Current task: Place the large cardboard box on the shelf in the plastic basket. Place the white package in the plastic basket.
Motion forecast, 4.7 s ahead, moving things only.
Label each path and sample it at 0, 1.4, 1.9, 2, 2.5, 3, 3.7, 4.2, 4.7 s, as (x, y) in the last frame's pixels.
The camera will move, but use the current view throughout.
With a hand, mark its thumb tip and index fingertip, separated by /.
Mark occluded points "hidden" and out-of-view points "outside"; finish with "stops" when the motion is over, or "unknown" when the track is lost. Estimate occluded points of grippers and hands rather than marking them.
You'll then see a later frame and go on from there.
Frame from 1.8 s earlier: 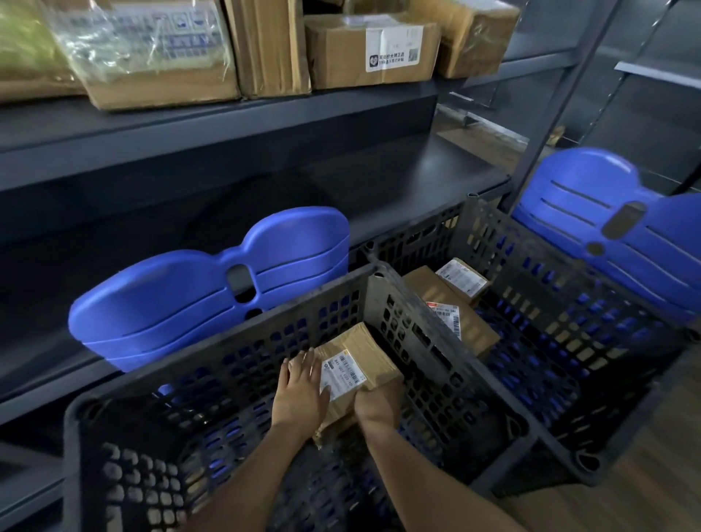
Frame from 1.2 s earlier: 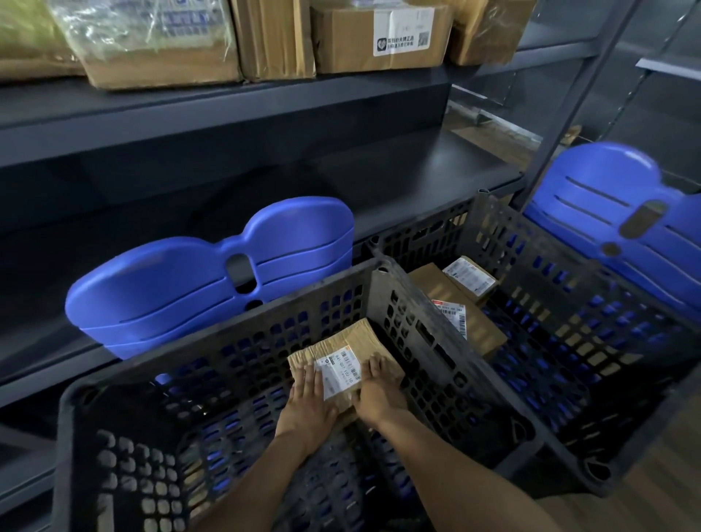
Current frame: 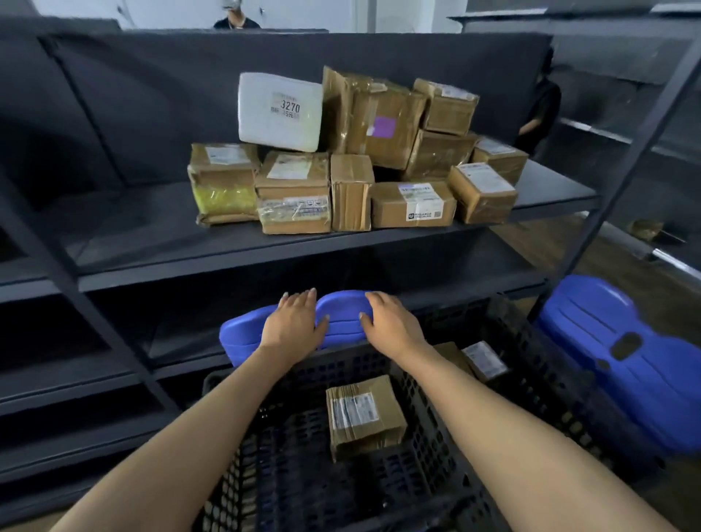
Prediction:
white foam package: (280, 112) (281, 122) (282, 126) (282, 126) (288, 114) (317, 183) (321, 300) (331, 302) (326, 299)
left hand: (326, 313)/(311, 285) (255, 109)/(236, 107) (261, 101)/(252, 108) (261, 101)/(253, 109) (271, 107)/(260, 88) (325, 211)/(287, 179) (290, 345)/(290, 339) (311, 380)/(292, 352) (293, 311)/(289, 311)
right hand: (360, 310)/(368, 289) (309, 89)/(320, 98) (296, 94)/(302, 114) (297, 93)/(301, 108) (317, 100)/(321, 95) (381, 200)/(375, 186) (403, 349)/(396, 284) (409, 291)/(371, 295) (424, 319)/(403, 253)

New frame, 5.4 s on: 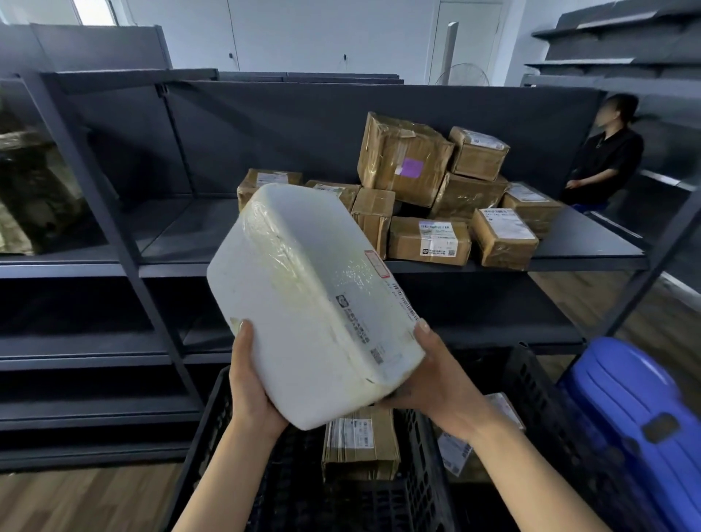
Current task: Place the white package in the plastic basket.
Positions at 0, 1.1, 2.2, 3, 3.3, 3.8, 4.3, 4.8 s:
white foam package: (314, 304) (357, 268) (315, 297) (318, 322) (331, 374) (354, 460) (356, 492) (362, 496)
left hand: (247, 319)/(287, 306) (323, 219)/(300, 192) (262, 302)/(251, 292) (252, 330)/(249, 321) (272, 370)/(266, 370) (308, 447)/(294, 450) (314, 491)/(306, 507) (322, 500)/(307, 494)
right hand: (415, 319)/(370, 321) (418, 300)/(398, 286) (382, 292)/(393, 276) (394, 317)/(397, 290) (390, 367)/(389, 348) (400, 448)/(403, 440) (394, 485)/(406, 471) (405, 496)/(414, 476)

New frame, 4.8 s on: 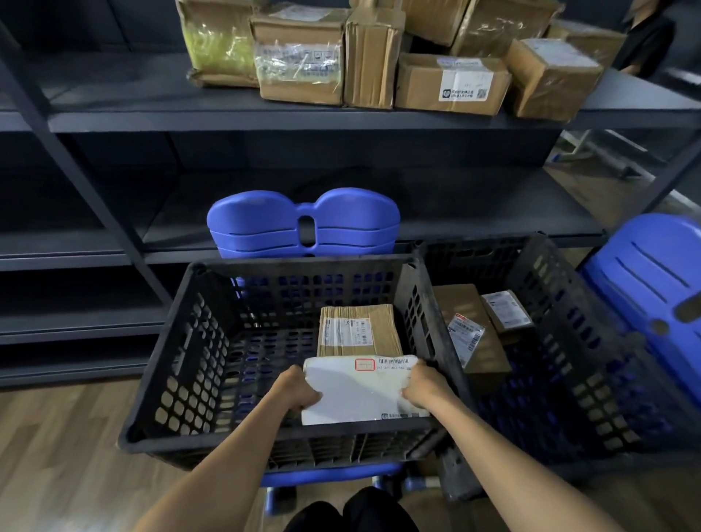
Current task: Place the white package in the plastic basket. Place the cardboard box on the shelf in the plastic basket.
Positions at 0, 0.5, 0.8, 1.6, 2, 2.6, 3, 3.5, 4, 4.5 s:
left hand: (318, 394)/(302, 390) (319, 411)/(309, 392) (331, 406)/(335, 369) (341, 322)/(337, 306) (307, 186)/(292, 181) outside outside outside outside outside
right hand: (410, 387)/(419, 369) (411, 389)/(413, 378) (383, 407)/(379, 368) (379, 322)/(380, 295) (364, 180)/(377, 153) outside outside outside outside outside

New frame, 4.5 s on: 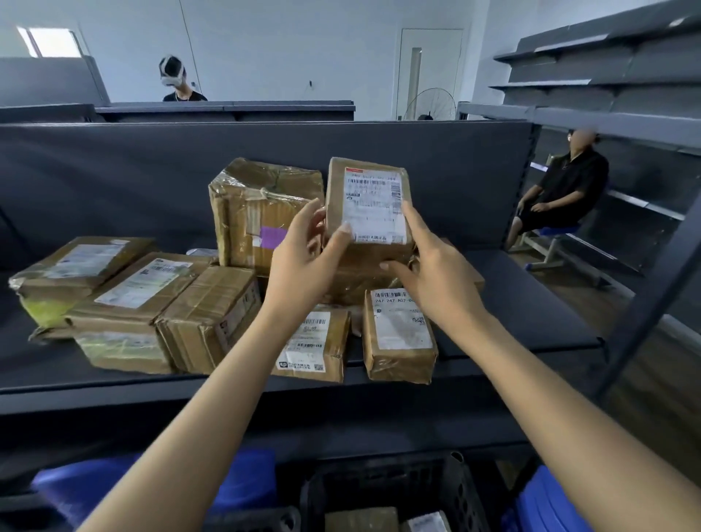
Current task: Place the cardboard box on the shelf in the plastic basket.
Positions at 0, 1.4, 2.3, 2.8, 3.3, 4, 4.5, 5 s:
small cardboard box with red-logo label: (369, 214) (469, 520) outside outside outside outside outside outside
left hand: (350, 227)/(325, 197) outside outside outside outside outside outside outside
right hand: (385, 264)/(408, 196) outside/(589, 519) outside outside outside outside outside outside

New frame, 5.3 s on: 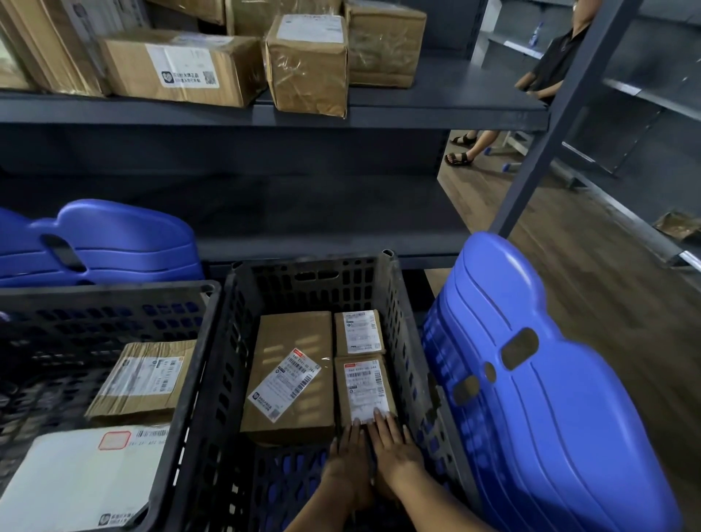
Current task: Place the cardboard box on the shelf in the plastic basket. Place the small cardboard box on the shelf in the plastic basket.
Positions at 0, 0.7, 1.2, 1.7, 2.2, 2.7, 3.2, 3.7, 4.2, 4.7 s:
taped cardboard box with large white barcode label: (308, 63) (308, 63) (308, 63) (308, 63) (308, 63) (313, 51) outside (227, 28) (95, 81) (110, 187)
left hand: (372, 477)/(361, 418) (354, 450)/(334, 384) (313, 308)/(302, 270) (196, 52)/outside (257, 49)/(247, 16) (297, 72)/(275, 14) outside (153, 15)/outside outside outside
right hand: (371, 466)/(371, 416) (377, 431)/(370, 377) (366, 309)/(354, 266) (289, 59)/(292, 20) (308, 40)/(344, 24) (317, 72)/(338, 21) (307, 36)/outside (217, 108)/outside (74, 57)/(175, 35) (82, 178)/(167, 135)

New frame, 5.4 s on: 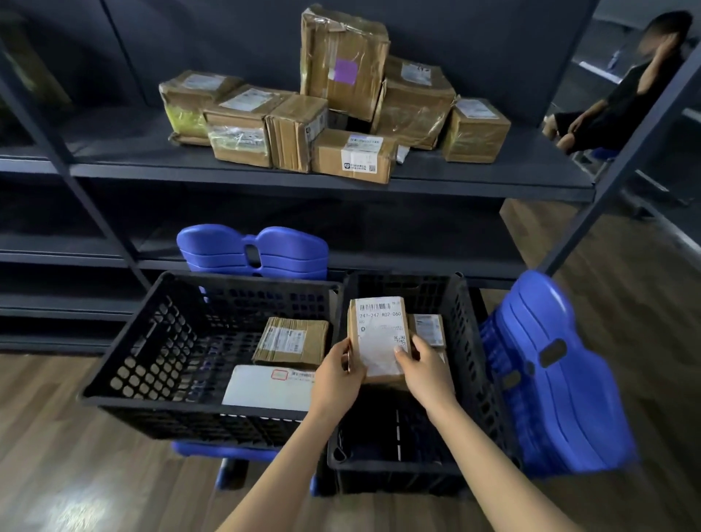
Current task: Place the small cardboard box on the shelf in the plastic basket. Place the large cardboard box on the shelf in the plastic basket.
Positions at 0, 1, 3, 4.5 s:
taped cardboard box with large white barcode label: (380, 338) (386, 407) (373, 420) (354, 388)
left hand: (364, 361)/(350, 338) (370, 427)/(359, 408) (376, 438)/(368, 403) (272, 142)/(270, 126)
right hand: (396, 342)/(411, 330) (394, 412)/(407, 391) (386, 433)/(382, 402) (348, 149)/(358, 126)

